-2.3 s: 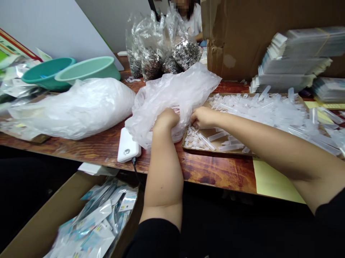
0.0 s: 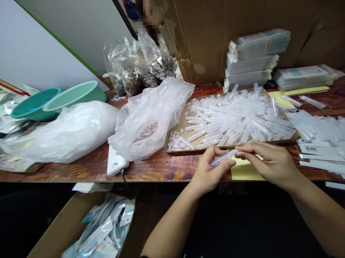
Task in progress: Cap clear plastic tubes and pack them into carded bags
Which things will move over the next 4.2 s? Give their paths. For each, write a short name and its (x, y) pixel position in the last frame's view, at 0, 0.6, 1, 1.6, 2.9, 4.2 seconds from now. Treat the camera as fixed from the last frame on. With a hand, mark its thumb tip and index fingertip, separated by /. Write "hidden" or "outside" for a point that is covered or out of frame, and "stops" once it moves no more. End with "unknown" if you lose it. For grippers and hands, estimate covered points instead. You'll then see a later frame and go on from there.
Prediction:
clear plastic tube: (223, 158) (219, 168) (195, 158) (200, 161) (193, 156) (223, 102)
left hand: (234, 158)/(223, 158) (231, 172)/(215, 171) (201, 157)/(197, 160) (202, 163)/(202, 160) (193, 155)/(190, 158) (156, 131)/(158, 127)
right hand: (242, 152)/(235, 153) (227, 166)/(233, 169) (186, 130)/(191, 135) (187, 141)/(180, 142) (198, 153)/(204, 155) (214, 108)/(222, 104)

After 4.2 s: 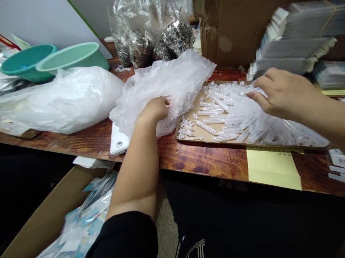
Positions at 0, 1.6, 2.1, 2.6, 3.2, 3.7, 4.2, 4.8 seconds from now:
clear plastic tube: hidden hidden hidden hidden (249, 137) (246, 141) (222, 145) (183, 147)
clear plastic tube: hidden hidden hidden (195, 102) (234, 130) (238, 138) (208, 144) (171, 144)
right hand: (244, 96)/(251, 93) (215, 111)/(212, 114) (252, 115)/(253, 115) (263, 114)/(261, 116) (263, 136)/(260, 142) (253, 141)/(254, 146) (221, 136)/(225, 140) (195, 131)/(192, 132)

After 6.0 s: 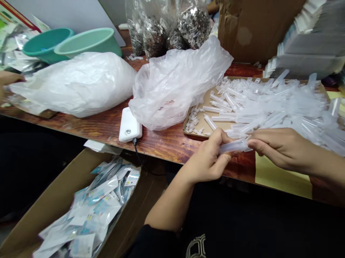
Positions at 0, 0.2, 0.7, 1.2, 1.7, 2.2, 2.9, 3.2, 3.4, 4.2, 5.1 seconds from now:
clear plastic tube: (234, 146) (244, 147) (253, 149) (258, 161) (256, 155) hidden hidden hidden hidden hidden hidden
clear plastic tube: hidden hidden hidden (238, 138) (236, 162) (219, 144) (223, 156) (219, 149) (214, 143) (220, 149) (199, 139)
left hand: (233, 152)/(226, 149) (240, 153)/(236, 149) (250, 156)/(249, 152) (263, 139)/(238, 147) (244, 139)/(233, 157) (223, 144)/(220, 159) (233, 164)/(226, 155) (227, 153)/(218, 148) (219, 146)/(213, 144) (222, 153)/(214, 152) (201, 139)/(196, 143)
right hand: (250, 145)/(251, 151) (258, 152)/(256, 149) (267, 151)/(265, 154) (293, 176)/(266, 167) (266, 150)/(258, 163) (274, 112)/(279, 111) (203, 110)/(199, 111) (200, 111)/(199, 111) (204, 106)/(201, 106) (232, 142)/(238, 147) (207, 117)/(203, 117)

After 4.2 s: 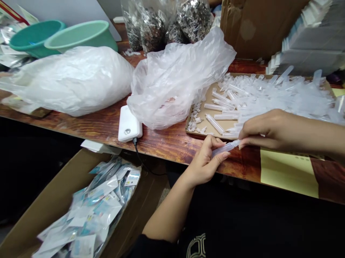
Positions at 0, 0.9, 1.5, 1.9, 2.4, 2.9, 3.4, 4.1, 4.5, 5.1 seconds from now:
clear plastic tube: (225, 148) (204, 138) (227, 145) (233, 145) (235, 150) (252, 138) (284, 96) hidden hidden hidden
clear plastic tube: hidden hidden hidden hidden hidden hidden hidden hidden (206, 110) (236, 146)
left hand: (227, 153)/(218, 151) (206, 139)/(200, 142) (231, 149)/(219, 149) (238, 150)/(225, 150) (242, 154)/(231, 154) (249, 146)/(239, 156) (175, 100)/(176, 94) unknown
right hand: (238, 142)/(244, 147) (210, 116)/(205, 115) (241, 139)/(244, 145) (244, 145)/(244, 144) (242, 146)/(248, 151) (245, 136)/(263, 146) (277, 100)/(283, 95) (204, 126)/(199, 129) (218, 118)/(214, 121) (259, 142)/(255, 150)

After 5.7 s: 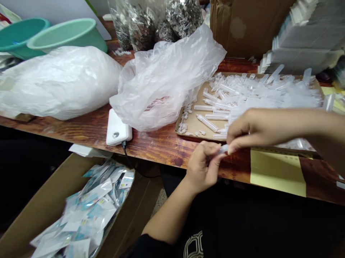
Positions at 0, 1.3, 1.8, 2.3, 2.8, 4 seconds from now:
clear plastic tube: (221, 150) (219, 170) (250, 173) (290, 188) (339, 180) hidden
left hand: (220, 156)/(218, 153) (229, 174)/(218, 171) (252, 179)/(239, 174) (302, 197)/(284, 189) (333, 193)/(317, 200) (259, 132)/(256, 108)
right hand: (223, 143)/(231, 149) (239, 172)/(236, 175) (270, 178)/(261, 160) (318, 195)/(311, 199) outside/(324, 187) outside/(325, 168)

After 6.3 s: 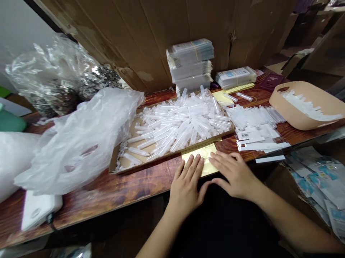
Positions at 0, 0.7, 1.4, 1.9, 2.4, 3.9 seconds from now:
yellow sticker sheet: (202, 160) (201, 164) (209, 166) (210, 176) (206, 170) (215, 178)
left hand: (209, 178)/(206, 159) (188, 189)/(205, 190) (210, 161)/(209, 159) (209, 181)/(208, 171) (211, 175)/(204, 162) (213, 173)/(212, 166)

